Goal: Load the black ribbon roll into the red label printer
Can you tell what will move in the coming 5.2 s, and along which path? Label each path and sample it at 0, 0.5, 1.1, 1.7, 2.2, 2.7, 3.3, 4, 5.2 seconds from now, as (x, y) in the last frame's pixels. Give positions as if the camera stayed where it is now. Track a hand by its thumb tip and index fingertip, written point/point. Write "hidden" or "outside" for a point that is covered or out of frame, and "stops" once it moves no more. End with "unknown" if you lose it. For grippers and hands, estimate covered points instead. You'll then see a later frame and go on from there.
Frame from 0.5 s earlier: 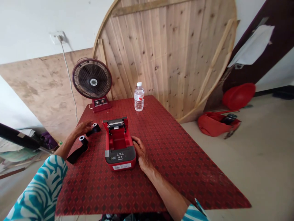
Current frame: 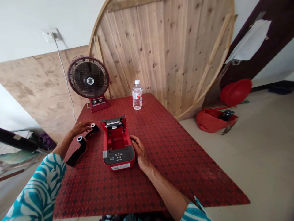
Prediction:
black ribbon roll with white core: (94, 128) (93, 126) (119, 143) (117, 141) (122, 146) (126, 150) (120, 150) (122, 160) hidden
left hand: (92, 128)/(94, 123) (94, 126)/(94, 122) (116, 144)/(119, 134) (119, 141)/(121, 141) (115, 156)/(118, 149) (116, 158)/(120, 157) (118, 166)/(123, 165) (118, 168)/(123, 165) (103, 150)/(106, 141)
right hand: (132, 140)/(129, 136) (132, 140)/(129, 136) (131, 140)/(128, 135) (131, 140)/(127, 135) (131, 140)/(127, 135) (131, 140)/(127, 136) (130, 127)/(127, 123) (129, 137)/(126, 135) (133, 139)/(129, 133)

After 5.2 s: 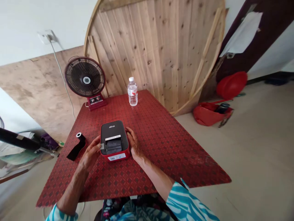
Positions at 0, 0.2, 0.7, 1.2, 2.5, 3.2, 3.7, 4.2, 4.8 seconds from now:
black ribbon roll with white core: hidden hidden (114, 136) (114, 136) (117, 135) (81, 123) (96, 128) stops
left hand: (101, 143)/(104, 136) (102, 143)/(103, 134) (104, 144)/(104, 132) (103, 143)/(103, 133) (113, 137)/(118, 137) (82, 125)/(79, 118) (93, 128)/(94, 125) (82, 129)/(80, 125) (83, 140)/(84, 137)

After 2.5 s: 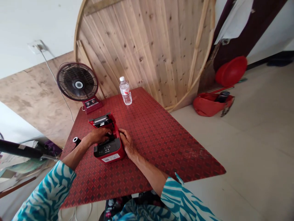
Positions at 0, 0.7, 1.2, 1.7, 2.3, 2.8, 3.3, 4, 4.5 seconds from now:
black ribbon roll with white core: (77, 142) (77, 142) (77, 142) (77, 142) (75, 143) (65, 143) (96, 137) (102, 139) (91, 135)
black ribbon roll with white core: (108, 136) (70, 129) (90, 132) stops
left hand: (107, 139)/(112, 138) (74, 131)/(72, 124) (89, 132)/(90, 129) (77, 134)/(76, 130) (79, 145)/(80, 142) (69, 144)/(69, 141) (99, 141)/(100, 135) (105, 141)/(105, 134) (93, 139)/(92, 131)

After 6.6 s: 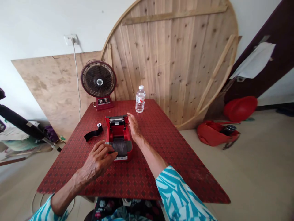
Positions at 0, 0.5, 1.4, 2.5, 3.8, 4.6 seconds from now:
black ribbon roll with white core: (119, 140) (118, 149) hidden (118, 134) (108, 124) (96, 121)
left hand: (112, 156)/(117, 155) (110, 156)/(116, 152) (105, 142)/(106, 136) (107, 145)/(109, 135) (103, 127)/(106, 120) (97, 123)/(95, 121)
right hand: (129, 116)/(126, 114) (129, 135)/(128, 130) (133, 136)/(131, 133) stops

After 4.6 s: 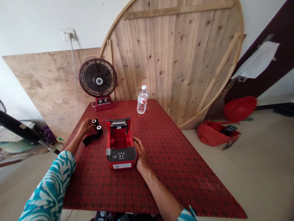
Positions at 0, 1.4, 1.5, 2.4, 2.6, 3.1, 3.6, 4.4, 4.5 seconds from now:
black ribbon roll with white core: (100, 131) (96, 133) (97, 133) (121, 140) (120, 140) (118, 140) (119, 143) (121, 147) (121, 147)
left hand: (96, 125)/(94, 123) (90, 132)/(93, 129) (88, 134)/(93, 131) (113, 140)/(118, 136) (113, 140)/(118, 137) (112, 141)/(116, 141) (114, 142)/(115, 137) (118, 159)/(121, 160) (117, 157)/(120, 158)
right hand: (134, 142)/(132, 138) (134, 141)/(131, 137) (134, 141)/(131, 137) (133, 141)/(131, 137) (133, 141)/(131, 137) (133, 141)/(131, 137) (134, 141)/(131, 137) (134, 125)/(131, 121) (132, 121)/(129, 118)

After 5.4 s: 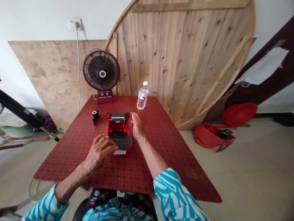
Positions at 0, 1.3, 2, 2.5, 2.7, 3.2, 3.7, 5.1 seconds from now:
left hand: (115, 148)/(118, 149) (103, 136)/(107, 130) (107, 137)/(107, 131) (107, 137)/(107, 130) (107, 138)/(109, 130) (108, 138)/(110, 130) (117, 129)/(120, 127) (121, 128)/(122, 130)
right hand: (133, 113)/(128, 113) (133, 131)/(130, 127) (133, 134)/(131, 129) stops

